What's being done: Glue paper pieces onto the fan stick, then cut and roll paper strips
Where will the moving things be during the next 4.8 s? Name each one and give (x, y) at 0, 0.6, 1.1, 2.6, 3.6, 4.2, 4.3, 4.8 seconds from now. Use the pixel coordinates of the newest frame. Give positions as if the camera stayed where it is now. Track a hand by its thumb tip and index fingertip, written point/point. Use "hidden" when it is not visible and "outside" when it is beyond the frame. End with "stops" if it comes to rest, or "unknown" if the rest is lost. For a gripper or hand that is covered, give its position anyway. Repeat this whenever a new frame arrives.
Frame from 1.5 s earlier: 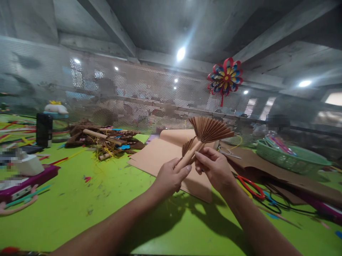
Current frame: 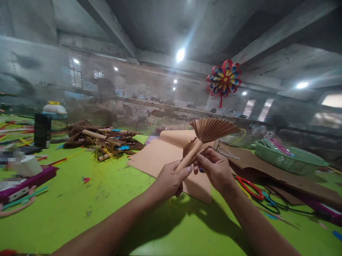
brown pleated paper fan on a rolled stick: (199, 144) (199, 144) (200, 144) (197, 144) (195, 142) stops
left hand: (194, 167)/(194, 171) (193, 166)/(193, 172) (192, 166)/(192, 173) (192, 166)/(191, 172) (187, 164)/(182, 171) stops
right hand: (199, 157)/(199, 158) (199, 156)/(200, 158) (198, 156)/(200, 159) (198, 156)/(198, 159) (198, 156)/(195, 156) (194, 163)/(188, 152) (195, 161)/(188, 151) (193, 158)/(193, 164)

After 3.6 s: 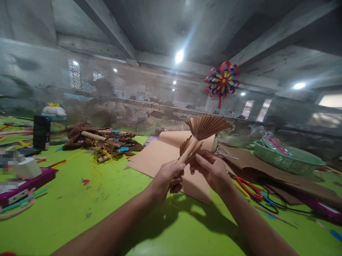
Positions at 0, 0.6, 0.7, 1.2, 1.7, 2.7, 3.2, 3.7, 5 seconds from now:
left hand: (186, 165)/(182, 172) (184, 165)/(181, 168) (184, 165)/(180, 169) (185, 166)/(180, 170) (185, 163)/(185, 166) (190, 164)/(189, 163) (190, 167)/(190, 165) (187, 166)/(186, 170) (185, 165)/(185, 164)
right hand: (197, 157)/(194, 157) (194, 164)/(187, 153) (194, 162)/(187, 152) (192, 159)/(192, 165) (190, 161)/(187, 164) (202, 154)/(200, 152) (201, 155)/(200, 156) (197, 157)/(196, 158) (198, 160)/(196, 177)

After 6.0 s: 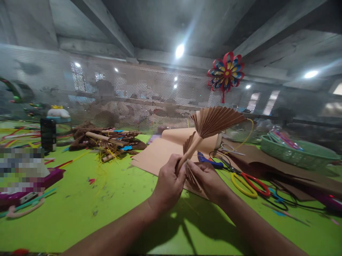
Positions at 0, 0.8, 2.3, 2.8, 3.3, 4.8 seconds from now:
brown pleated paper fan on a rolled stick: (199, 139) (190, 134) (162, 134) (165, 135) (167, 135) (149, 128)
left hand: (186, 165)/(186, 165) (185, 160)/(180, 153) (171, 162)/(168, 157) (172, 162)/(170, 159) (172, 162)/(171, 159) (159, 144)/(153, 148)
right hand: (187, 163)/(193, 183) (188, 164)/(183, 160) (196, 155)/(196, 161) (214, 144)/(215, 148) (229, 142)/(228, 147) (220, 134)/(219, 136)

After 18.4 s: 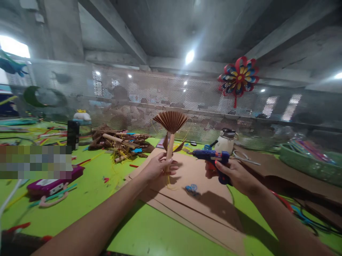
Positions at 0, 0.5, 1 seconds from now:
brown pleated paper fan on a rolled stick: (171, 138) (178, 141) (179, 143)
blue hot glue gun: (213, 158) (203, 162) (202, 163)
left hand: (175, 160)/(172, 158) (181, 164)/(177, 162) (184, 167)/(180, 164)
right hand: (215, 163)/(208, 167) (205, 166)/(200, 175) (204, 166)/(199, 174)

